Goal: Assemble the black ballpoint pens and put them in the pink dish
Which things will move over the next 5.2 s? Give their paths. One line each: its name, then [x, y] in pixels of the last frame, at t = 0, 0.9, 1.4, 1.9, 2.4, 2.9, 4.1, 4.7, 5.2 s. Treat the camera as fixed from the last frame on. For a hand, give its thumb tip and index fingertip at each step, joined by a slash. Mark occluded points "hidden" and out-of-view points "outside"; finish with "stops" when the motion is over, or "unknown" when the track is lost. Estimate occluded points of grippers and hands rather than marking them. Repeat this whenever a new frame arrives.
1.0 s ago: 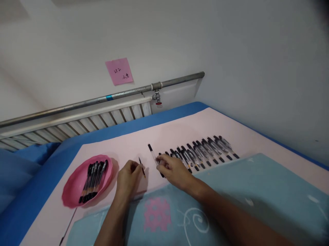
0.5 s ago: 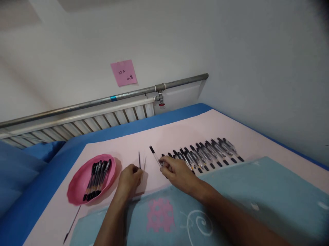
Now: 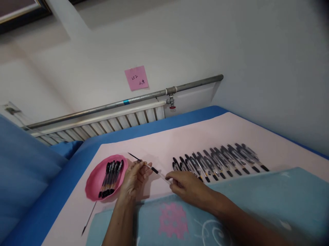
clear pen barrel with black grip: [163, 177] [162, 176] [179, 155] [179, 156] [178, 156] [170, 170] [164, 175] [163, 174] [163, 171]
thin black ink refill: [139, 160] [145, 163] hidden hidden hidden hidden hidden hidden hidden
small metal pen tip: hidden [146, 166] hidden hidden hidden hidden [151, 161] [149, 161] [147, 159]
left hand: [144, 162]/[141, 162] [141, 159]/[143, 159] [170, 173]/[171, 172] [180, 178]/[182, 184] [168, 180]/[170, 183] [155, 164]/[153, 163] [151, 162]/[150, 161] [149, 162]/[149, 160] [146, 160]/[147, 157]
right hand: [176, 185]/[167, 184] [173, 183]/[164, 180] [183, 160]/[177, 156] [183, 161]/[177, 156] [184, 161]/[177, 157] [176, 174]/[169, 172] [172, 181]/[166, 181] [170, 180]/[163, 179] [171, 173]/[169, 181]

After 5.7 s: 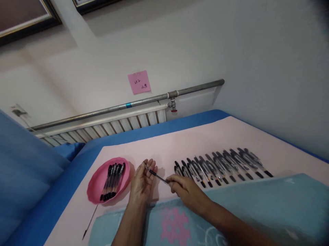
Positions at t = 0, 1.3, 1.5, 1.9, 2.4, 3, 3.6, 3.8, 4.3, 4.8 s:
clear pen barrel with black grip: [163, 180] [168, 172] [169, 173] [167, 175] [165, 178] stops
small metal pen tip: [145, 165] [142, 167] [143, 168] [145, 167] [146, 167] [146, 169] [148, 172] [148, 171] [150, 168] [150, 168]
left hand: [144, 163]/[146, 161] [142, 163]/[144, 164] [141, 165]/[144, 163] [146, 167]/[146, 161] [146, 168]/[145, 167] [146, 170]/[145, 169] [147, 171]/[146, 170] [147, 170]/[146, 167] [149, 168]/[148, 167] [150, 167]/[149, 167]
right hand: [172, 181]/[167, 187] [176, 175]/[168, 173] [175, 175]/[168, 173] [174, 177]/[167, 178] [173, 180]/[166, 180] [175, 178]/[167, 178] [174, 180]/[167, 181] [173, 182]/[166, 181] [171, 182]/[165, 180] [170, 180]/[165, 180]

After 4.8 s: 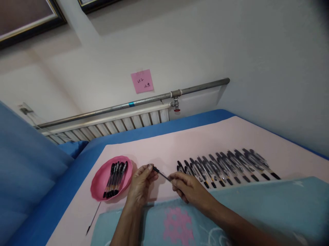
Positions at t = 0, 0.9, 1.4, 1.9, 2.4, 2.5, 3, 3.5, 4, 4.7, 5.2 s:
clear pen barrel with black grip: [166, 178] [164, 172] [167, 176] [174, 171] [191, 158] [191, 158] [188, 161] [170, 170] [168, 170] [114, 171] [113, 180]
clear and black pen cap: hidden hidden hidden hidden [181, 172] [181, 170] [165, 167] [149, 162] [158, 162] [119, 161] hidden
left hand: [153, 166]/[152, 166] [148, 166]/[147, 165] [150, 166]/[149, 166] [158, 166]/[157, 166] [178, 175]/[183, 169] [182, 177]/[187, 172] [167, 169]/[165, 165] [151, 163]/[150, 162] [163, 165]/[162, 166] [119, 166]/[119, 166] [146, 164]/[147, 161]
right hand: [173, 180]/[168, 179] [176, 179]/[174, 181] [174, 184]/[173, 179] [180, 175]/[177, 176] [196, 161]/[190, 158] [196, 161]/[190, 158] [191, 163]/[187, 162] [180, 174]/[175, 174] [174, 175]/[175, 182] [173, 179]/[173, 182] [191, 161]/[189, 165]

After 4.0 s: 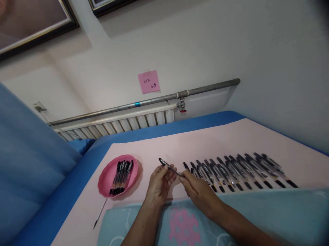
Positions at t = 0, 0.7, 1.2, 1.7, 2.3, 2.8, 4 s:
clear pen barrel with black grip: [175, 172] [121, 169] [117, 178] stops
clear and black pen cap: [163, 163] [125, 160] hidden hidden hidden hidden hidden
thin black ink refill: hidden hidden hidden [193, 178] [193, 178] [193, 180] [186, 173]
left hand: [169, 166]/[168, 167] [125, 165]/[125, 165] [151, 164]/[152, 161] [193, 183]/[191, 184] [181, 174]/[182, 174] [190, 176]/[191, 174] [184, 173]/[181, 171]
right hand: [180, 177]/[181, 183] [180, 180]/[179, 183] [198, 164]/[196, 167] [201, 163]/[198, 165] [198, 166]/[195, 169] [203, 162]/[199, 165] [184, 178]/[180, 173]

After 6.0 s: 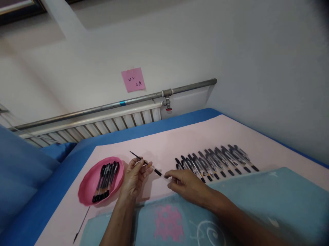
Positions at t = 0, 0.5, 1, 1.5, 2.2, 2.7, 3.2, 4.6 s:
clear pen barrel with black grip: [167, 178] [168, 177] [168, 177] [167, 177] [182, 157] [177, 165] [173, 169] [167, 173]
small metal pen tip: hidden hidden hidden hidden hidden [167, 171] [155, 162] [153, 164]
left hand: [145, 160]/[141, 159] [146, 159]/[143, 161] [146, 160]/[144, 162] [150, 162]/[149, 164] [185, 179]/[184, 180] [169, 169]/[168, 169] [155, 164]/[153, 161] [154, 163]/[153, 163]
right hand: [172, 183]/[162, 176] [173, 182]/[163, 174] [173, 181]/[164, 175] [170, 182]/[161, 174] [182, 160]/[178, 155] [179, 168]/[173, 164] [177, 172]/[171, 170] [168, 178]/[166, 173]

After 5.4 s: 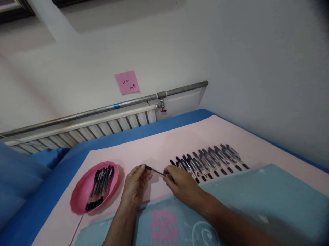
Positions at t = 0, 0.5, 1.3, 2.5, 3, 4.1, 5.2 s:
clear pen barrel with black grip: [159, 173] [161, 175] [162, 176] [180, 153] [163, 173] [154, 171] [93, 187]
small metal pen tip: [145, 166] [147, 167] [149, 168] [164, 142] hidden hidden hidden
clear and black pen cap: hidden hidden hidden hidden [138, 163] [143, 161] [97, 174]
left hand: [146, 166]/[144, 165] [148, 166]/[146, 167] [149, 166]/[148, 167] [169, 174]/[170, 176] [140, 165]/[138, 164] [149, 164]/[150, 161] [100, 177]/[100, 179]
right hand: [166, 177]/[164, 177] [164, 179]/[163, 174] [163, 179]/[162, 174] [181, 153]/[179, 156] [167, 173]/[166, 177] [160, 177]/[157, 177] [176, 161]/[173, 161]

